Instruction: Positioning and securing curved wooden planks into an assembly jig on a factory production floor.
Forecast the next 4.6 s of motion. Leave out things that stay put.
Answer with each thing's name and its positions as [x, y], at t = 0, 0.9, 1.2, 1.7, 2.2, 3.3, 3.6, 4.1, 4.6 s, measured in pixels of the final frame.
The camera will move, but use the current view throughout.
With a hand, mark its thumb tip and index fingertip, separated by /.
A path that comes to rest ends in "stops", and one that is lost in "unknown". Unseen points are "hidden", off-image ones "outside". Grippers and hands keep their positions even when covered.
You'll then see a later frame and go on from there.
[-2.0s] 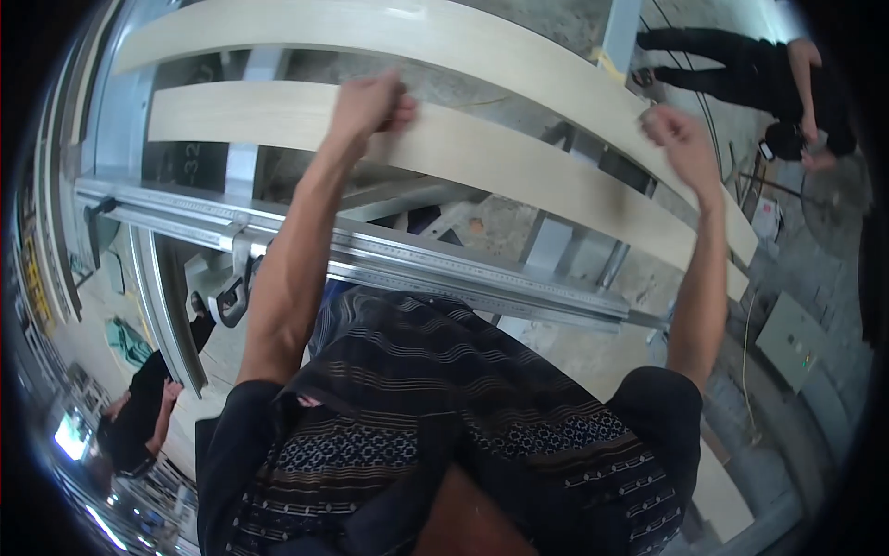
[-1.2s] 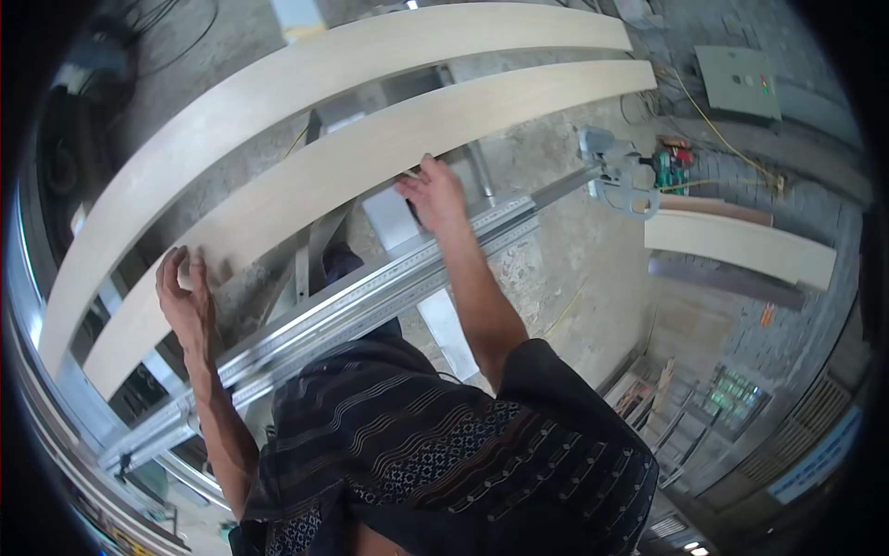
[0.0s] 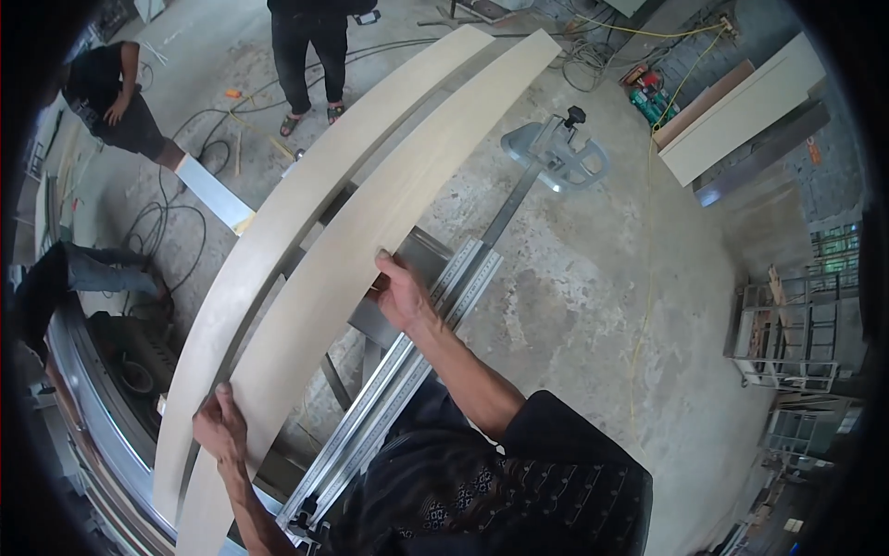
long pale wooden plank: [340, 264] [385, 296] [386, 286] [378, 296] [401, 329] [358, 402] [331, 427] [325, 423] [329, 413]
left hand: [221, 384]/[226, 406] [236, 513]/[249, 516] [230, 497]/[245, 504] [227, 485]/[246, 498] [280, 534]/[249, 534] [300, 493]/[266, 492] [291, 430]/[288, 440] [292, 417]/[293, 432] [293, 416]/[291, 428]
right hand: [379, 254]/[368, 244] [429, 386]/[400, 357] [422, 376]/[404, 359] [422, 360]/[400, 340] [472, 298]/[414, 306] [467, 262]/[416, 262] [440, 254]/[410, 251] [430, 274]/[412, 281] [414, 275]/[408, 283]

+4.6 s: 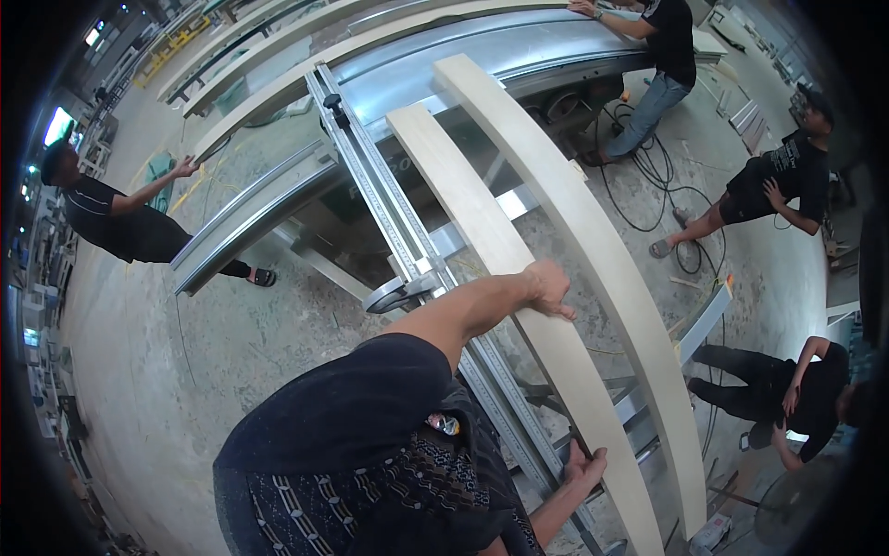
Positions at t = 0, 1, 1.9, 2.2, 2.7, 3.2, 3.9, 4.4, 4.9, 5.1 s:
long pale wooden plank: [558, 350] [544, 327] [542, 323] [538, 321] [501, 281] stops
left hand: [571, 317]/[546, 297] [516, 333]/[518, 305] [425, 343]/[425, 304] [354, 362]/[357, 335] [289, 332]/[287, 332] [289, 339]/[289, 344] [418, 299]/[419, 276] [415, 306]/[427, 290] [413, 314]/[429, 303] [417, 315]/[432, 309]
right hand: [607, 446]/[598, 436] [525, 361]/[541, 346] [553, 397]/[573, 381] [557, 393]/[578, 381] [553, 379]/[579, 370] [605, 323]/[634, 310] [604, 351]/[649, 316] [601, 348]/[649, 315] [603, 340]/[656, 309] [608, 351]/[657, 318]

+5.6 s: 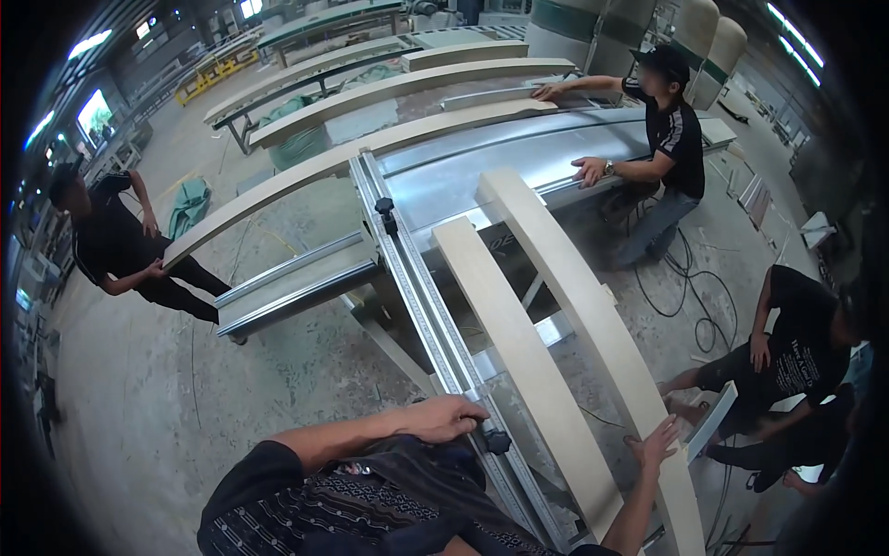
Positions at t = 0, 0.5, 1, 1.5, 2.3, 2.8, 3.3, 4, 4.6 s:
long pale wooden plank: [604, 322] [604, 322] [604, 322] [604, 322] [609, 348] [609, 356] [592, 386] [520, 334] [527, 301]
left hand: [472, 426]/[487, 416] [474, 430]/[485, 412] [387, 402]/[398, 386] [413, 346]/[419, 338] [554, 317]/[589, 278] [537, 303]/[579, 274] [418, 280]/[447, 216] [248, 256]/[243, 259] [234, 266]/[221, 273]
right hand: [626, 444]/[675, 416] [625, 445]/[674, 416] [624, 442]/[672, 418] [609, 442]/[646, 422] [652, 475]/[638, 475] [654, 477]/[650, 471] [652, 470]/[656, 458] [602, 350]/[602, 336] [596, 307]/[593, 298]

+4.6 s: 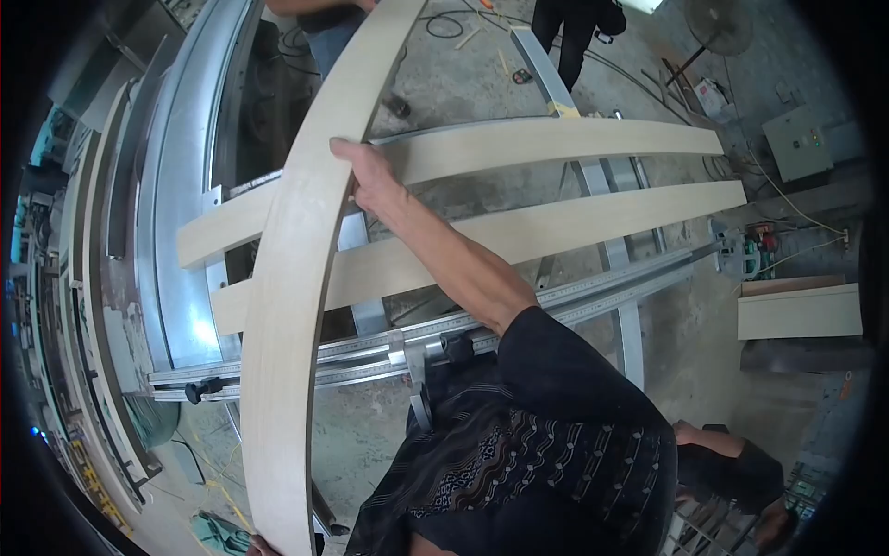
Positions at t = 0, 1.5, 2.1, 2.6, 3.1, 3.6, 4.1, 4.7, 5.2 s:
long pale wooden plank: [299, 229] [244, 189] [252, 158] [268, 193] [293, 186] [301, 196] [296, 187] [293, 175] [284, 157]
left hand: [254, 532]/[264, 542] [230, 435]/[251, 458] [234, 322]/[255, 352] [237, 308]/[256, 339] [247, 276]/[258, 268] [280, 293]/[289, 301] [272, 293]/[291, 305] [276, 287]/[293, 297] [282, 304]/[294, 312]
right hand: [334, 143]/[327, 141] [486, 226]/[490, 220] [323, 315]/[316, 300] [299, 304]/[302, 309] [315, 274]/[313, 276] [327, 276]/[325, 277] [313, 222]/[316, 236] [323, 257]/[326, 263] [322, 270]/[327, 278]

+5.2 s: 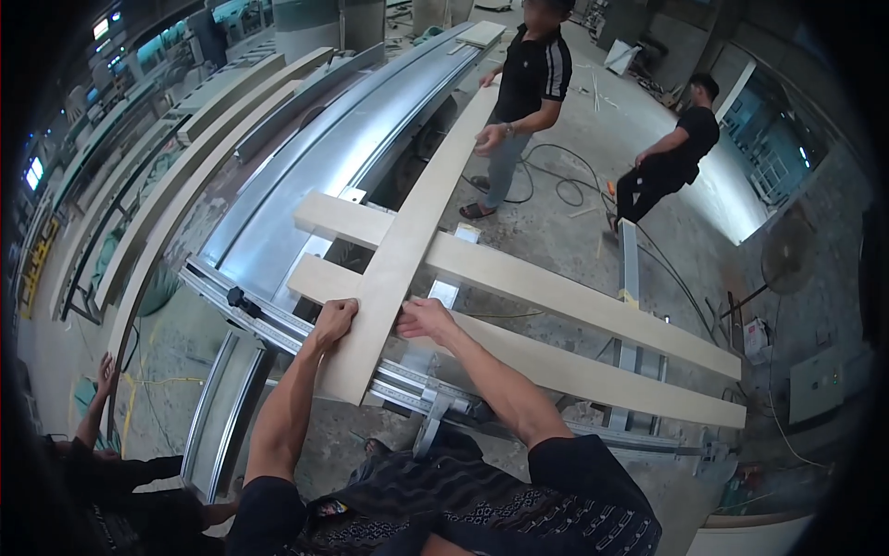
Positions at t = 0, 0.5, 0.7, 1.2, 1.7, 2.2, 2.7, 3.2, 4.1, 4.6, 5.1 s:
long pale wooden plank: [424, 208] [413, 224] [411, 221] [317, 84] stops
long pale wooden plank: [183, 197] [183, 197] [183, 197] [183, 197] [183, 197] [183, 197] [125, 297] [127, 289] [169, 285] [171, 285] [162, 264]
left hand: [358, 300]/[357, 314] [339, 344]/[333, 336] [333, 373]/[330, 364] [277, 426]/[280, 418] [205, 434]/[212, 435] [143, 427]/[135, 419] [119, 420]/[115, 418] [115, 419]/[121, 419] [114, 392]/[118, 393] [122, 364]/[129, 356] [119, 367]/[126, 358]
right hand: [405, 301]/[401, 310] [402, 300]/[401, 311] [403, 305]/[398, 311] [405, 305]/[401, 309] [296, 403]/[300, 403] [251, 423]/[257, 420] [209, 468]/[216, 466] [146, 372]/[160, 359] [144, 315]/[156, 301] [134, 369]/[145, 358] [132, 375]/[141, 364]

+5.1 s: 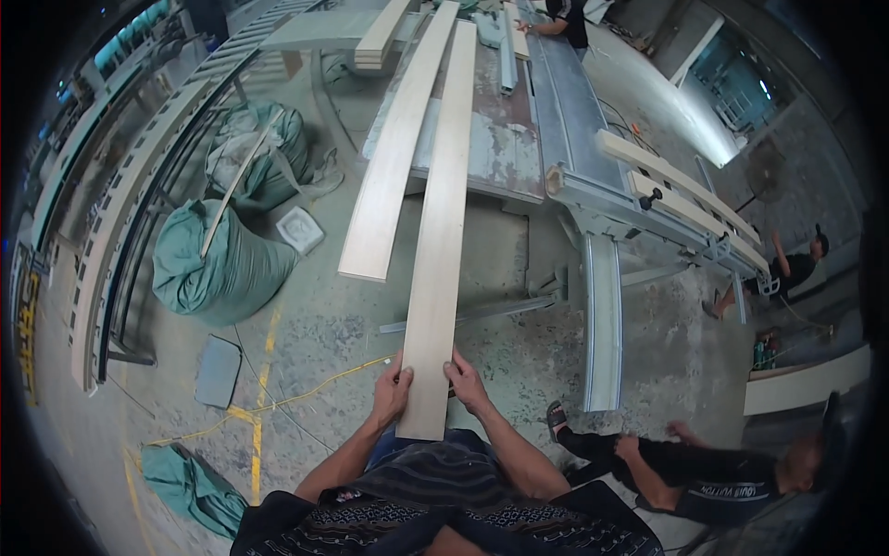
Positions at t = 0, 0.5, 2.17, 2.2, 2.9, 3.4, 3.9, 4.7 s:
left hand: [410, 370]/[404, 351] [398, 395]/[397, 383] [405, 358]/[396, 351] [404, 359]/[393, 351] [478, 392]/[457, 377] [498, 421]/[476, 410] [507, 435]/[490, 421] [490, 482]/[479, 486]
right hand: [446, 363]/[451, 340] [436, 371]/[439, 348] [521, 461]/[516, 466] [524, 462]/[520, 466] [567, 440]/[562, 443] [564, 448]/[558, 452] [565, 478]/[559, 483] [594, 502]/[589, 505]

